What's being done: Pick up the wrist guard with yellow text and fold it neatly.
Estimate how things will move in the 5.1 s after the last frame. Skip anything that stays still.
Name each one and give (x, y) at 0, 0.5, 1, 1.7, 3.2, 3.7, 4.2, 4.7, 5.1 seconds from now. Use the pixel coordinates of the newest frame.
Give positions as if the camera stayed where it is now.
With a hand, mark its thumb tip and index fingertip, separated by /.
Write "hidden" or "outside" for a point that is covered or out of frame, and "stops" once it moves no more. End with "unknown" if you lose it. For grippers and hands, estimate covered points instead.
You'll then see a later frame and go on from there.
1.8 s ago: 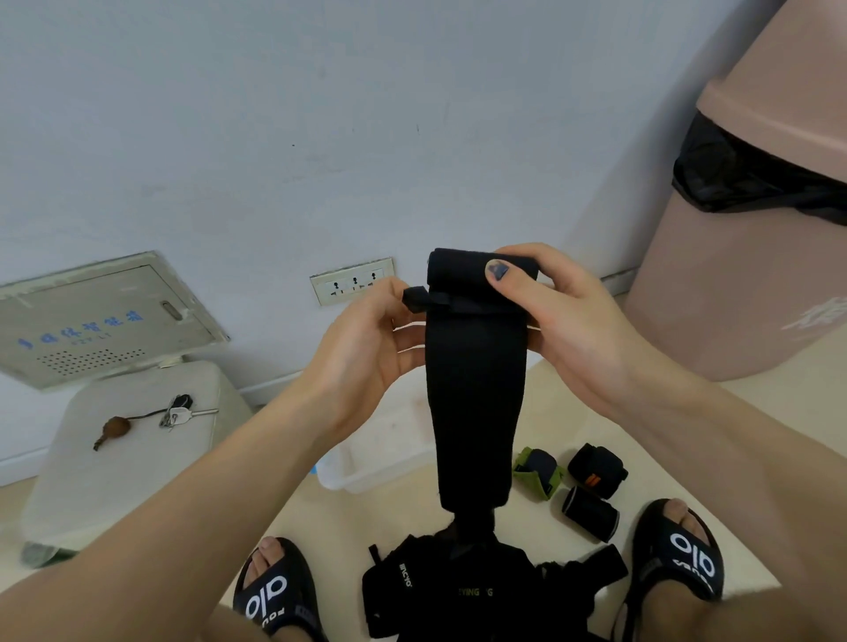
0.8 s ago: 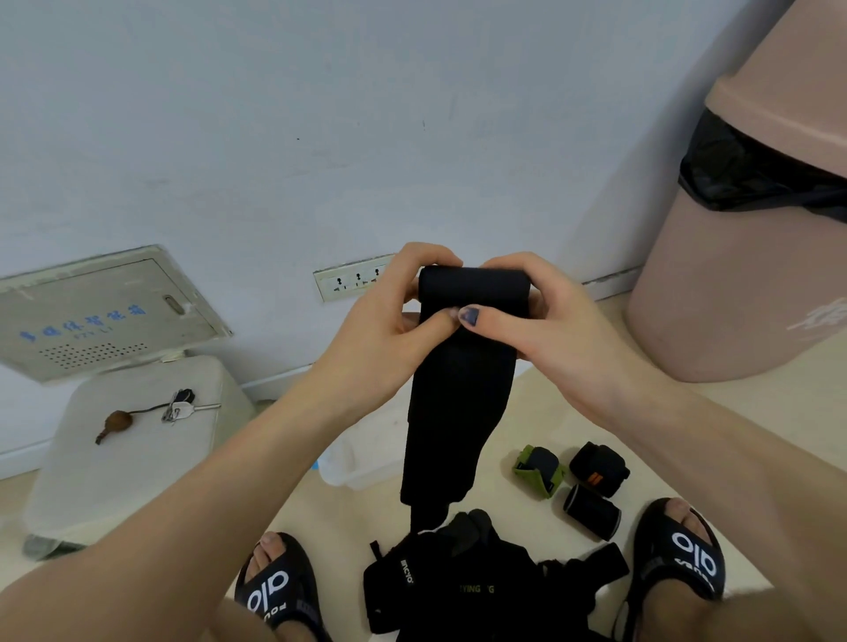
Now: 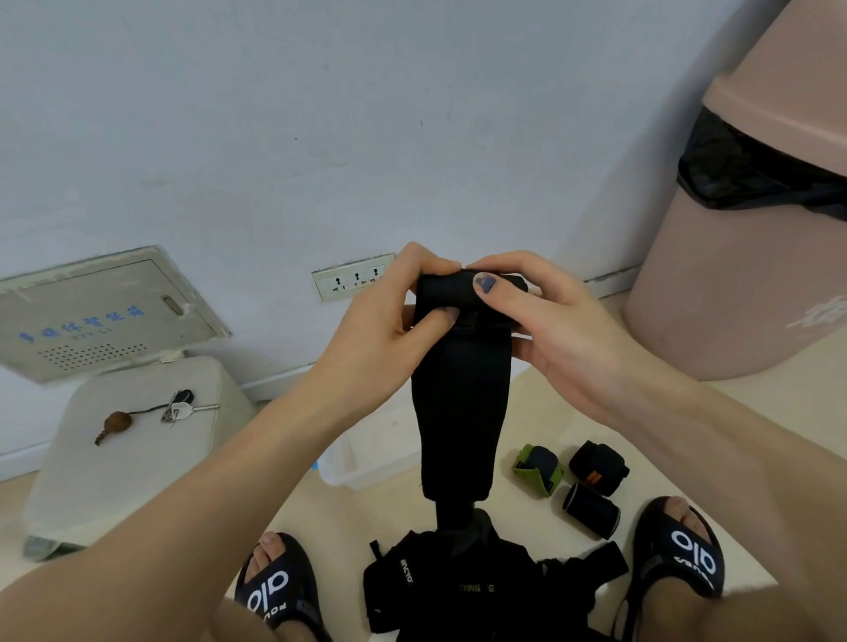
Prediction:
black wrist guard with yellow text: (462, 363) (465, 367) (461, 367) (456, 356) (480, 352) (470, 349) (457, 362) (472, 357) (460, 359)
left hand: (446, 307)/(459, 279) (456, 304)/(464, 276) (469, 296)/(464, 264) (428, 300)/(445, 270) (467, 315)/(472, 285) (454, 307)/(458, 266) (444, 293)/(453, 279) (455, 292)/(458, 275) (447, 281)/(453, 278)
right hand: (479, 283)/(465, 278) (482, 287)/(475, 266) (480, 296)/(474, 266) (488, 276)/(470, 285) (502, 243)/(473, 278) (478, 267)/(465, 279) (468, 295)/(467, 267) (476, 278)/(473, 267) (470, 295)/(470, 259)

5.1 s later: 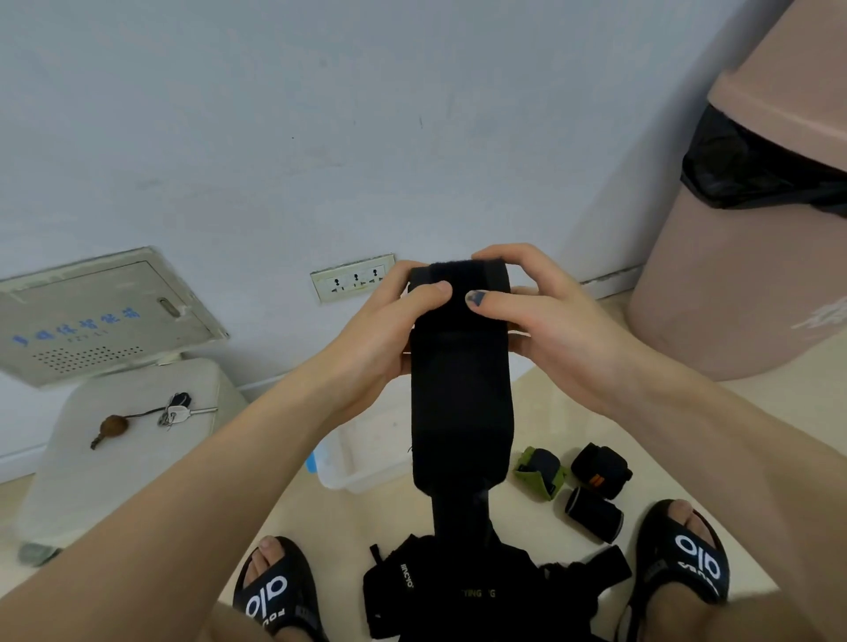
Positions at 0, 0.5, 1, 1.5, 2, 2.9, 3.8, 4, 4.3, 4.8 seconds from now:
black wrist guard with yellow text: (461, 364) (471, 360) (465, 368) (468, 344) (472, 362) (471, 335) (470, 335) (465, 339) (445, 311) (438, 306)
left hand: (447, 284)/(454, 280) (464, 281)/(464, 291) (443, 283)/(468, 298) (452, 320)/(446, 284) (448, 271)/(469, 299) (473, 315)/(453, 291) (463, 285)/(462, 297) (462, 298)/(456, 299) (439, 280)/(434, 278) (434, 278)/(427, 283)
right hand: (471, 299)/(470, 262) (478, 276)/(474, 272) (459, 321)/(468, 284) (469, 294)/(461, 290) (465, 334)/(462, 284) (475, 291)/(463, 302) (477, 294)/(463, 297) (468, 296)/(455, 297) (462, 297)/(468, 295) (470, 345)/(450, 350)

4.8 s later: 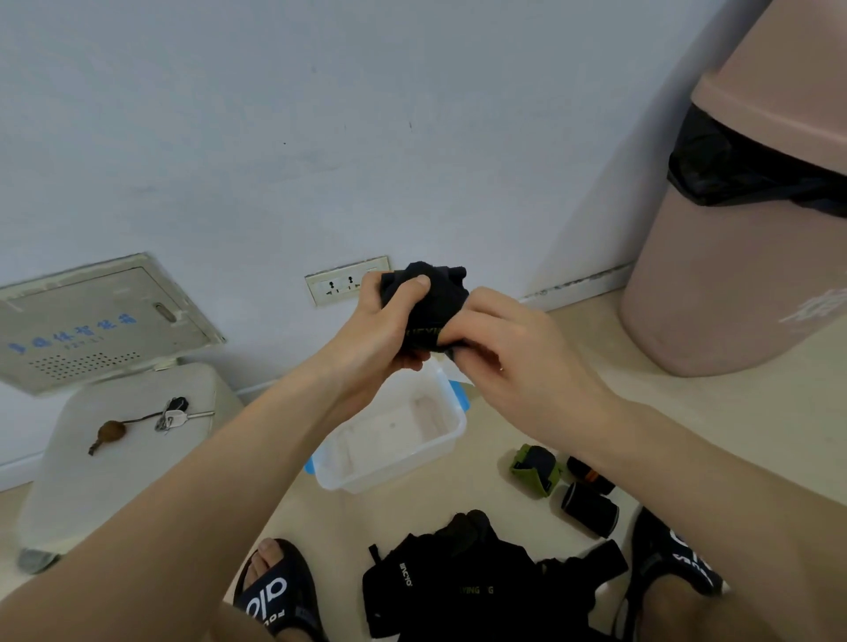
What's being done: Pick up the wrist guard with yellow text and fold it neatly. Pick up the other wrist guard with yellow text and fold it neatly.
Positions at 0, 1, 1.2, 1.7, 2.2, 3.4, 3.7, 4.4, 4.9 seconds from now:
black wrist guard with yellow text: (429, 304) (461, 343) (462, 335) (480, 348) (498, 409) (540, 501) (531, 498) (535, 500) (541, 521)
black wrist guard with yellow text: (458, 586) (458, 586) (458, 586) (458, 586) (458, 586) (458, 586) (458, 586) (458, 586) (438, 606)
black wrist guard with yellow text: (503, 584) (503, 584) (503, 584) (503, 584) (503, 584) (503, 584) (503, 584) (503, 584) (485, 569)
left hand: (424, 277)/(418, 283) (467, 303)/(474, 328) (458, 280)/(491, 337) (490, 316)/(489, 331) (519, 362)/(505, 378) (453, 545)/(440, 515) (463, 576)/(453, 529) (423, 598)/(419, 546) outside/(407, 577)
right hand: (460, 341)/(441, 347) (472, 312)/(473, 314) (480, 297)/(486, 307) (510, 293)/(498, 283) (513, 353)/(493, 336) (533, 521)/(554, 480) (528, 517)/(544, 484) (525, 527)/(529, 509) (474, 596)/(493, 580)

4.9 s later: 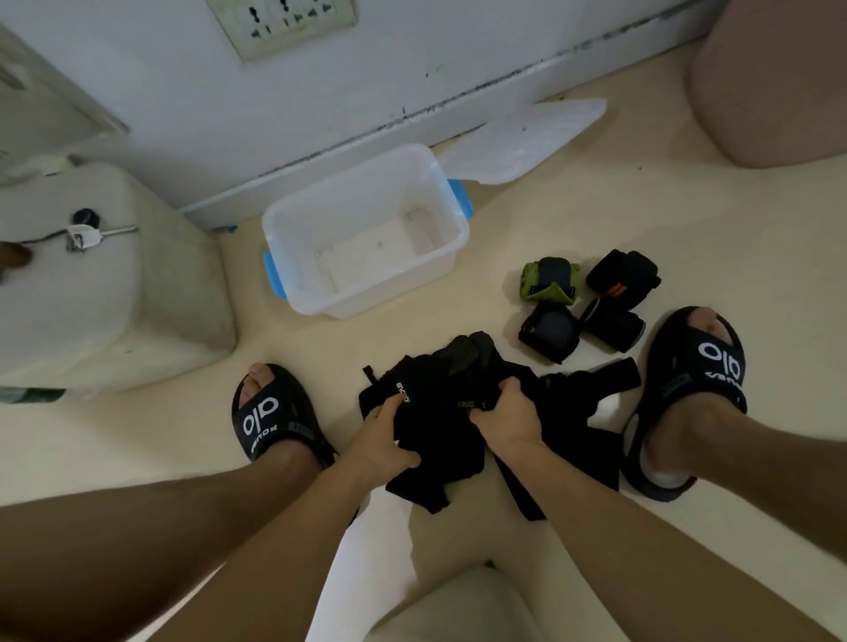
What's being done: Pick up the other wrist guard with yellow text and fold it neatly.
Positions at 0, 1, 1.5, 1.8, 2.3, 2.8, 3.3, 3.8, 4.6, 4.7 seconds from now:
black wrist guard with yellow text: (434, 426) (427, 540) (325, 408) (268, 357) (318, 385) (289, 398) (238, 205) (163, 1) outside outside
black wrist guard with yellow text: (486, 387) (524, 356) (519, 330) (569, 300) (539, 273) (490, 306) (502, 221) (461, 170) (484, 228) (480, 222)
left hand: (418, 461)/(404, 396) (472, 333)/(455, 340) (376, 324)/(385, 260) (343, 278)/(402, 211) (459, 314)/(417, 295) (385, 294)/(375, 300) (322, 144)/(359, 70) outside outside outside
right hand: (473, 410)/(494, 396) (496, 304)/(459, 308) (521, 280)/(514, 298) (539, 247)/(530, 266) (538, 217)/(436, 222) (415, 179)/(395, 227) (464, 58)/(432, 107) outside/(401, 46) (439, 83)/(436, 135) (438, 90)/(432, 138)

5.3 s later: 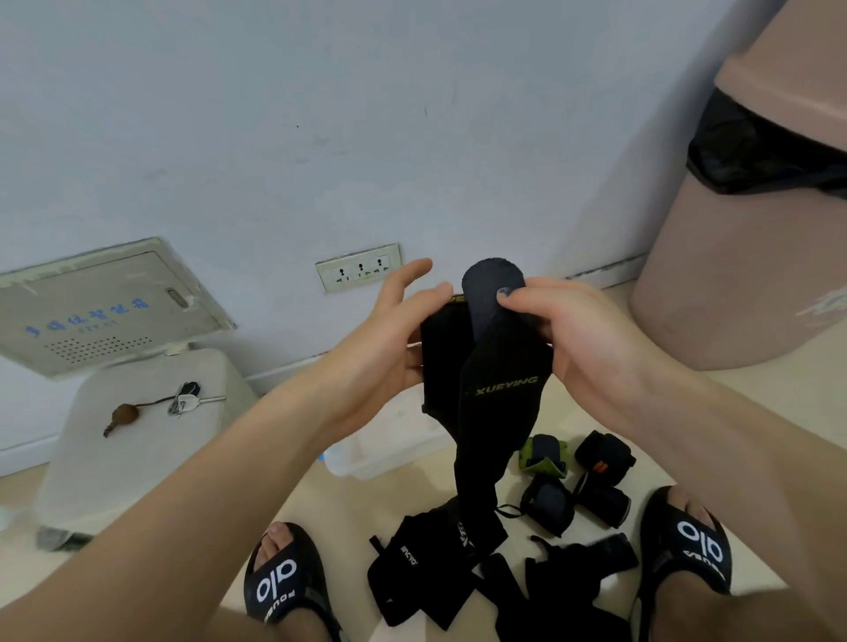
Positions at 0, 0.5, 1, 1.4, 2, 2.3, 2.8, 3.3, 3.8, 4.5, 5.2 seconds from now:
black wrist guard with yellow text: (443, 357) (446, 325) (439, 297) (435, 301) (435, 306) (435, 301) (440, 311) (454, 322) (471, 333) (465, 338) (483, 343)
black wrist guard with yellow text: (502, 377) (512, 344) (482, 334) (473, 328) (477, 336) (470, 321) (471, 331) (479, 336) (497, 341) (486, 332) (504, 338)
left hand: (450, 289)/(444, 261) (424, 280)/(445, 273) (443, 245)/(458, 255) (453, 261)/(453, 248) (450, 262)/(450, 244) (446, 246)/(446, 231) (430, 237)/(442, 228) (461, 242)/(464, 225) (478, 265)/(477, 229) (475, 286)/(466, 273) (485, 324)/(494, 297)
right hand: (498, 302)/(488, 313) (522, 279)/(507, 299) (474, 275)/(470, 304) (471, 277)/(456, 299) (469, 278)/(481, 300) (474, 270)/(477, 292) (465, 266)/(449, 277) (486, 247)/(460, 265) (501, 242)/(473, 266) (510, 234)/(466, 263) (518, 244)/(498, 256)

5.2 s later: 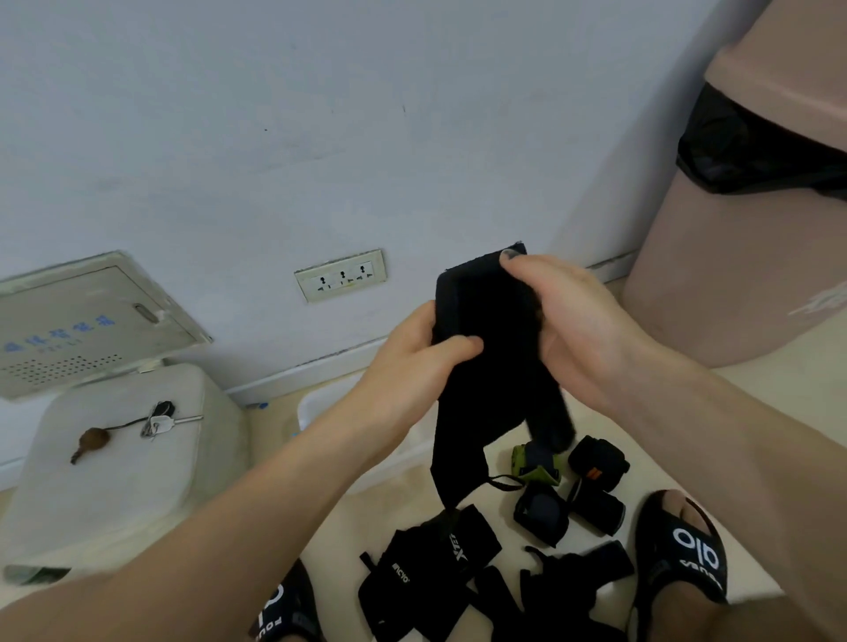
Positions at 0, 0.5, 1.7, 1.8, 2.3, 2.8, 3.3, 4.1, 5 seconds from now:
black wrist guard with yellow text: (470, 367) (465, 372) (461, 387) (458, 393) (459, 384) (465, 389) (466, 376) (445, 377) (451, 376)
black wrist guard with yellow text: (492, 360) (489, 367) (481, 382) (478, 387) (477, 380) (480, 382) (481, 365) (452, 350) (465, 344)
left hand: (471, 346)/(481, 315) (471, 318)/(473, 299) (465, 354)/(465, 337) (455, 349)/(460, 332) (444, 343)/(451, 317) (454, 323)/(431, 264) (470, 348)/(464, 289) (427, 275)/(439, 283) (453, 289)/(441, 272)
right hand: (505, 259)/(484, 272) (496, 292)/(475, 292) (490, 323)/(474, 316) (490, 323)/(470, 318) (477, 331)/(478, 312) (486, 309)/(498, 265) (497, 303)/(502, 272) (475, 290)/(472, 268) (479, 274)/(458, 283)

